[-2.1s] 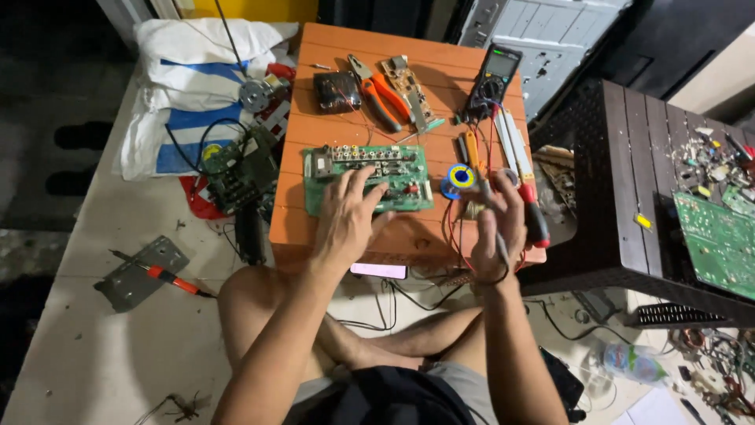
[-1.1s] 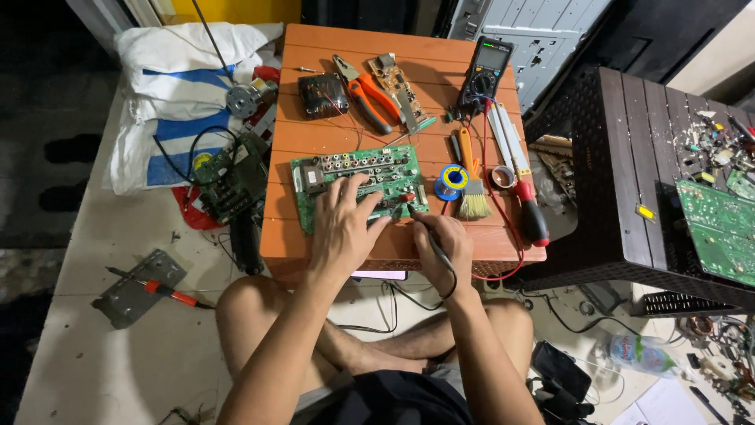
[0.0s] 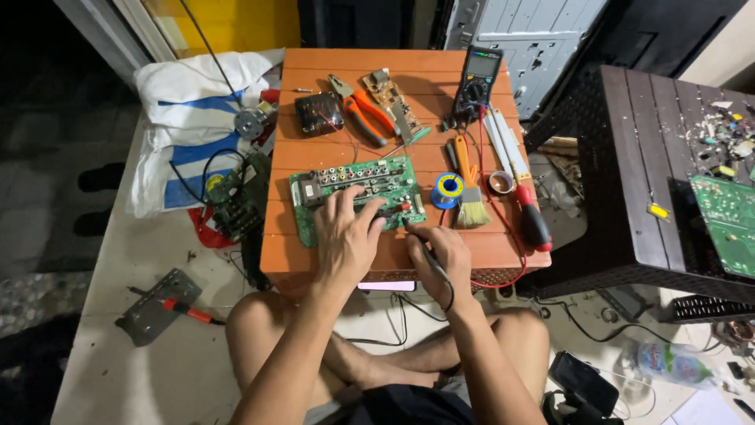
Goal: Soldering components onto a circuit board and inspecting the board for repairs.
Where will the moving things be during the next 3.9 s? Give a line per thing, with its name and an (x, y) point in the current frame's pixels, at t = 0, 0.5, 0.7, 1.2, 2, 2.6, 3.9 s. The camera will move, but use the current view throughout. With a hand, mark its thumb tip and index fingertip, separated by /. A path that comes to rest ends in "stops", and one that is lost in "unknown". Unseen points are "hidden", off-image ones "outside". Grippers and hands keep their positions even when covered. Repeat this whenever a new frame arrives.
left hand: (382, 220)/(382, 203) (389, 214)/(386, 207) (391, 211)/(387, 204) (407, 204)/(406, 192) (402, 195)/(398, 194) (385, 208)/(388, 190) (387, 207)/(387, 197)

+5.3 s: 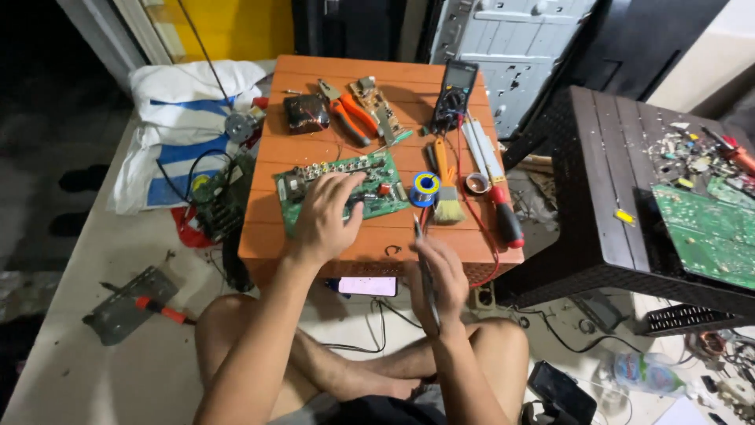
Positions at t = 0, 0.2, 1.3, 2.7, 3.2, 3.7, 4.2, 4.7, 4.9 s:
grey multimeter probe with black lead: (423, 262) (488, 314) (474, 357) (391, 354) (307, 352) (218, 412) (297, 393) (423, 337) (449, 367)
red multimeter probe: (422, 217) (422, 217) (422, 217) (422, 217) (422, 217) (422, 217) (500, 304) (448, 315) (520, 287)
left hand: (361, 200)/(367, 174) (372, 275)/(380, 277) (405, 320)/(416, 319) (387, 382)/(378, 369) (316, 357)/(313, 347) (239, 372)/(259, 374) (324, 339)/(334, 343) (449, 332)/(447, 347) (455, 351)/(438, 368)
right hand: (405, 259)/(413, 241) (476, 302)/(489, 284) (464, 349)/(450, 343) (393, 324)/(384, 349) (456, 323)/(439, 342) (426, 301)/(433, 275) (488, 317)/(484, 296) (474, 344)/(459, 329) (500, 301)/(480, 271)

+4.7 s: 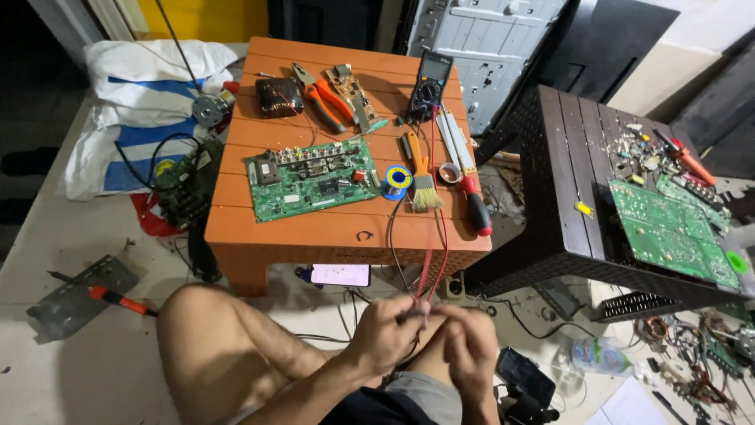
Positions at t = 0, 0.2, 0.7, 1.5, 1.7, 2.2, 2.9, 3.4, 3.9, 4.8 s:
grey multimeter probe with black lead: (403, 319) (428, 347) (351, 337) (297, 248) (314, 226) (329, 215) (342, 224) stops
red multimeter probe: (427, 301) (495, 273) (452, 261) (431, 220) (402, 195) (380, 194) stops
left hand: (429, 313)/(426, 327) (435, 331)/(418, 348) (385, 284)/(395, 271) (320, 201)/(322, 197) (337, 187)/(322, 180) (359, 195)/(345, 187) (364, 204)/(350, 199) stops
right hand: (452, 325)/(438, 311) (477, 283)/(459, 255) (448, 274)/(432, 258) (426, 216)/(422, 205) (397, 192)/(402, 180) (383, 191)/(384, 186) (385, 196)/(385, 190) (383, 198)/(386, 194) stops

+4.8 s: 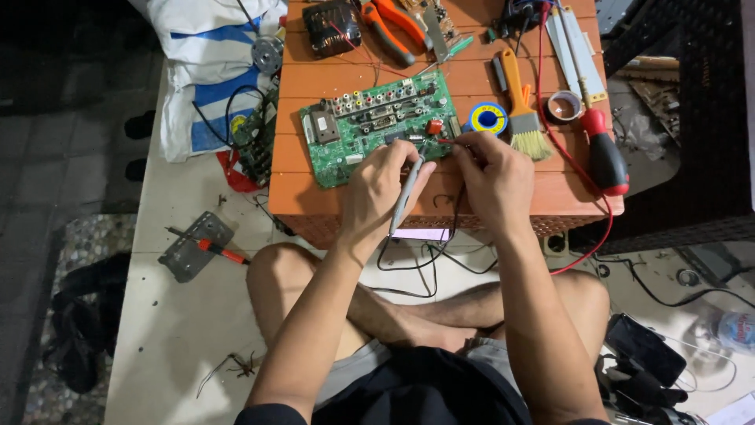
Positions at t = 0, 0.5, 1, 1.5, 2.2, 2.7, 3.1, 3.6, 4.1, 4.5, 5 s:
grey multimeter probe with black lead: (407, 192) (407, 194) (408, 193) (408, 194) (380, 252) (488, 327) hidden hidden hidden hidden hidden
flat grey metal blade: (435, 34) (435, 34) (435, 34) (435, 34) (435, 34) (435, 34) (435, 34) (435, 34) (435, 34) (435, 34) (431, 13)
left hand: (431, 165)/(415, 161) (433, 165)/(417, 161) (433, 164)/(417, 162) (429, 166)/(417, 163) (409, 224)/(388, 226) (492, 315)/(487, 304) outside/(520, 417) (322, 320)/(319, 289) (300, 265)/(369, 241) (312, 52)/(292, 40) (333, 78)/(314, 64)
right hand: (460, 153)/(458, 145) (460, 154)/(459, 144) (454, 146)/(455, 142) (447, 146)/(450, 143) (538, 261)/(572, 237) (504, 311)/(488, 296) (515, 289)/(499, 279) (459, 247)/(467, 239) (481, 262)/(477, 250) (449, 4)/outside (438, 33)/(446, 20)

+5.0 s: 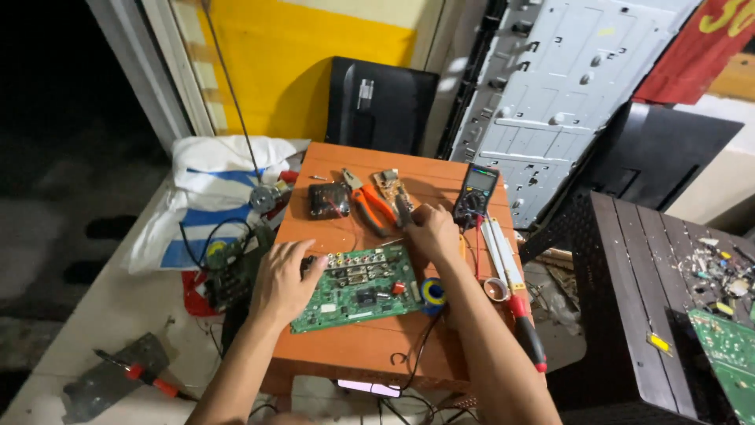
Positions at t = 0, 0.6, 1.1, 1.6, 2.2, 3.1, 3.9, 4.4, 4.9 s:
green circuit board with connectors: (355, 287) (347, 288) (349, 246) (361, 232) (355, 225) stops
flat grey metal blade: (405, 213) (431, 188) (452, 189) (453, 192) (448, 190) (406, 198) (428, 194) (441, 186) (405, 188)
left hand: (327, 259)/(313, 242) (345, 269)/(321, 258) (345, 245)/(320, 223) (359, 237)/(338, 220) (359, 228)/(338, 201) (367, 229)/(343, 209) (364, 229)/(339, 207) stops
right hand: (409, 228)/(415, 220) (443, 201)/(444, 200) (445, 202)/(451, 190) (453, 198)/(453, 192) (452, 194)/(441, 189) (408, 204)/(407, 186) (428, 199)/(429, 185) (444, 195)/(445, 192) (415, 208)/(416, 189)

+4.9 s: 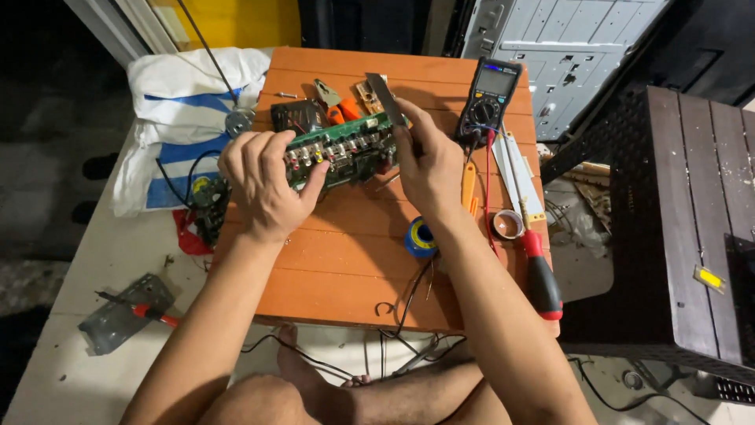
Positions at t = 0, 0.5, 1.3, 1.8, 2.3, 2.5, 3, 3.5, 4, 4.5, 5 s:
green circuit board with connectors: (328, 156) (328, 155) (308, 167) (310, 167) (320, 160) (322, 158) (325, 158) (322, 160) (342, 159) (353, 160) (355, 162)
flat grey metal blade: (387, 102) (420, 87) (407, 90) (416, 100) (405, 94) (408, 94) (404, 98) (433, 94) (422, 102) (428, 94) (425, 105)
left hand: (331, 164)/(292, 128) (327, 164)/(288, 127) (309, 166)/(276, 135) (308, 165)/(270, 134) (327, 160)/(287, 131) (330, 161)/(286, 131) (331, 161)/(287, 133) (334, 139)/(294, 119) (373, 140)/(335, 120) (372, 137)/(344, 138) (371, 138)/(343, 144)
right hand: (397, 130)/(396, 102) (423, 117)/(424, 95) (413, 118)/(412, 113) (409, 123)/(406, 126) (400, 125)/(404, 122) (405, 123)/(408, 126) (400, 123)/(408, 128) (429, 124)/(428, 122) (420, 129)/(423, 118) (429, 116)/(428, 116) (431, 120)/(427, 117)

